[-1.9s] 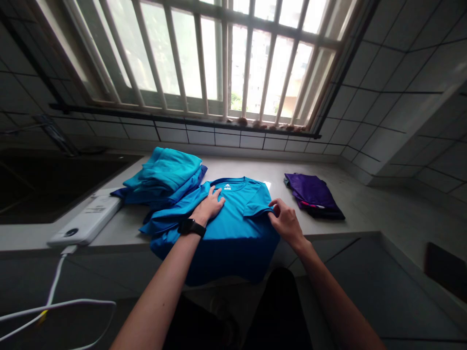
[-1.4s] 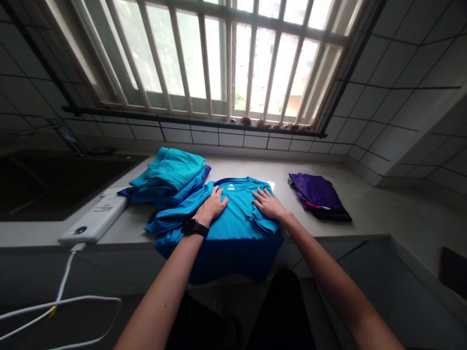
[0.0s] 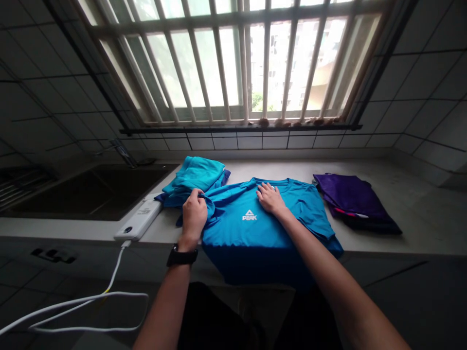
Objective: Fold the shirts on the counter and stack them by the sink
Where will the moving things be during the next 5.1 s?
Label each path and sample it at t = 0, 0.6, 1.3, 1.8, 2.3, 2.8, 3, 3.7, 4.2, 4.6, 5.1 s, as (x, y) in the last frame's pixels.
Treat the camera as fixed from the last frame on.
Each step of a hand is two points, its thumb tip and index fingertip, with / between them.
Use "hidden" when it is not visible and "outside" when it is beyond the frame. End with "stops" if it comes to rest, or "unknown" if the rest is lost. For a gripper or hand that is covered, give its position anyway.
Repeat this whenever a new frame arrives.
blue T-shirt with white print: (261, 226) (268, 228) (268, 227) (268, 225) (269, 228) (265, 220) (265, 215) (270, 223) (269, 222) (267, 206) (268, 212)
left hand: (198, 198)/(206, 194) (243, 205)/(246, 195) (241, 208)/(244, 199) (240, 199)/(242, 193) (239, 201)/(235, 193) (235, 178)/(237, 175) (239, 176)/(242, 175) (238, 205)/(248, 198) (221, 235)/(226, 237) (229, 206)/(235, 206) (215, 233)/(221, 229)
right hand: (257, 193)/(257, 185) (251, 198)/(247, 192) (254, 197)/(247, 192) (297, 184)/(300, 178) (297, 202)/(301, 195) (294, 175)/(293, 175) (297, 171)/(296, 169) (297, 202)/(288, 197) (317, 234)/(317, 236) (305, 201)/(297, 196) (333, 231)/(321, 224)

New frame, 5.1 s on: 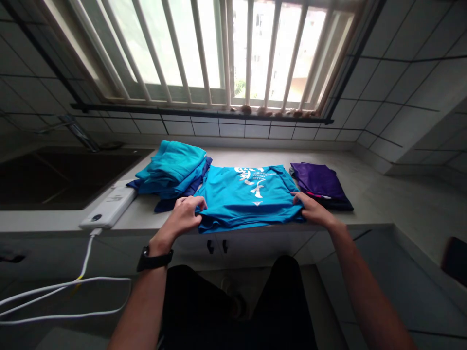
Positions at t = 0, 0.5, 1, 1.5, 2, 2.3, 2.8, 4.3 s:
blue T-shirt with white print: (248, 197) (246, 196) (248, 207) (251, 201) (247, 200) (244, 208) (245, 194) (241, 201)
left hand: (196, 218)/(203, 214) (233, 209)/(234, 197) (243, 212)/(241, 205) (234, 209)/(225, 200) (205, 229)/(226, 222) (205, 221)/(212, 214) (231, 201)/(232, 190) (210, 228)/(227, 220)
right hand: (303, 212)/(294, 206) (270, 185)/(273, 178) (257, 179)/(251, 172) (249, 183)/(248, 176) (278, 233)/(264, 220) (288, 221)/(275, 210) (261, 193)/(256, 188) (260, 232)/(245, 224)

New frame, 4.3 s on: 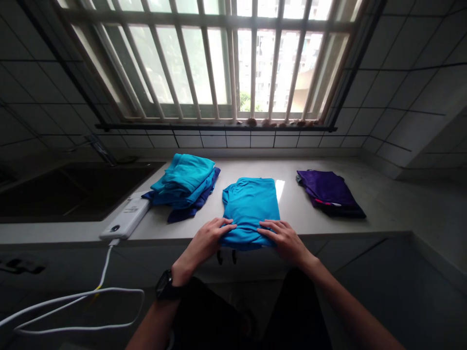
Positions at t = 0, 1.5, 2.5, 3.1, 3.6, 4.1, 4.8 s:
blue T-shirt with white print: (250, 209) (230, 202) (182, 177) (180, 172) stops
purple jersey with pink-striped sleeve: (328, 190) (328, 190) (328, 190) (328, 190) (320, 182) (292, 154) (261, 222)
left hand: (220, 237)/(237, 228) (216, 227)/(229, 211) (194, 188)/(185, 176) (231, 196)/(231, 191) (230, 199)/(233, 196) (235, 200)/(234, 195) (242, 205)/(244, 207)
right hand: (271, 240)/(255, 232) (234, 195)/(237, 192) (182, 170)/(184, 176) (289, 189)/(289, 181) (320, 180)/(317, 181) (328, 59)/(316, 56) (251, 196)/(254, 188)

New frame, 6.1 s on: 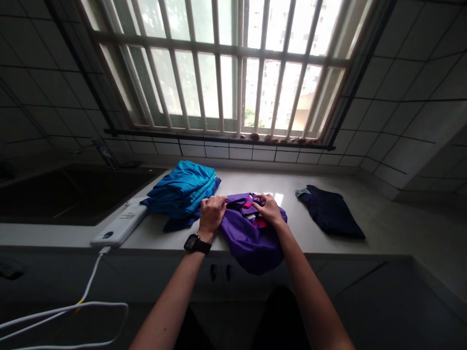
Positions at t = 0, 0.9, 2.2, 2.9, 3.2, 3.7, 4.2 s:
left hand: (225, 204)/(228, 200) (229, 208)/(230, 201) (231, 208)/(231, 202) (244, 217)/(242, 216) (247, 210)/(248, 211) stops
right hand: (252, 203)/(254, 199) (257, 195)/(257, 206) (254, 195)/(258, 207) (249, 202)/(255, 213) (245, 205)/(254, 215) stops

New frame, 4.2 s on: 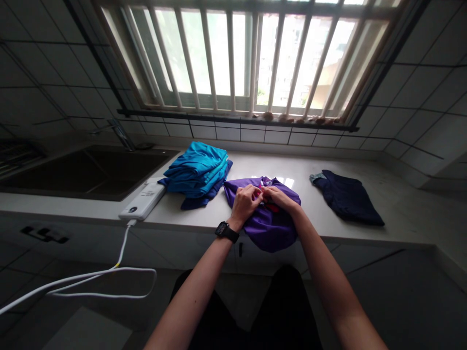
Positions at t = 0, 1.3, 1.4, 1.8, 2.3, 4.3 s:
purple jersey with pink-striped sleeve: (267, 217) (235, 229) (234, 232) (235, 216) (280, 243) (260, 226)
left hand: (261, 194)/(261, 195) (216, 149)/(200, 160) (203, 145)/(187, 154) (150, 132)/(153, 150) (273, 207)/(267, 200) (243, 210)/(240, 200)
right hand: (259, 188)/(266, 198) (245, 256)/(234, 225) (247, 243)/(241, 242) (316, 162)/(305, 180) (284, 160)/(286, 178) (280, 201)/(280, 196)

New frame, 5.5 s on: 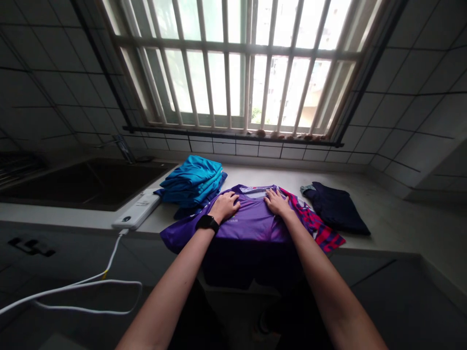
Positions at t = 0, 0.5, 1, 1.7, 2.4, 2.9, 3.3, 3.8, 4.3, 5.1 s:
right hand: (266, 196)/(266, 190) (291, 205)/(286, 198) (324, 221)/(322, 222) (318, 227)/(323, 225) (318, 222)/(318, 212) (324, 211)/(326, 215) (327, 207)/(330, 202) (307, 198)/(310, 183) (281, 219)/(282, 210) (282, 202)/(286, 192)

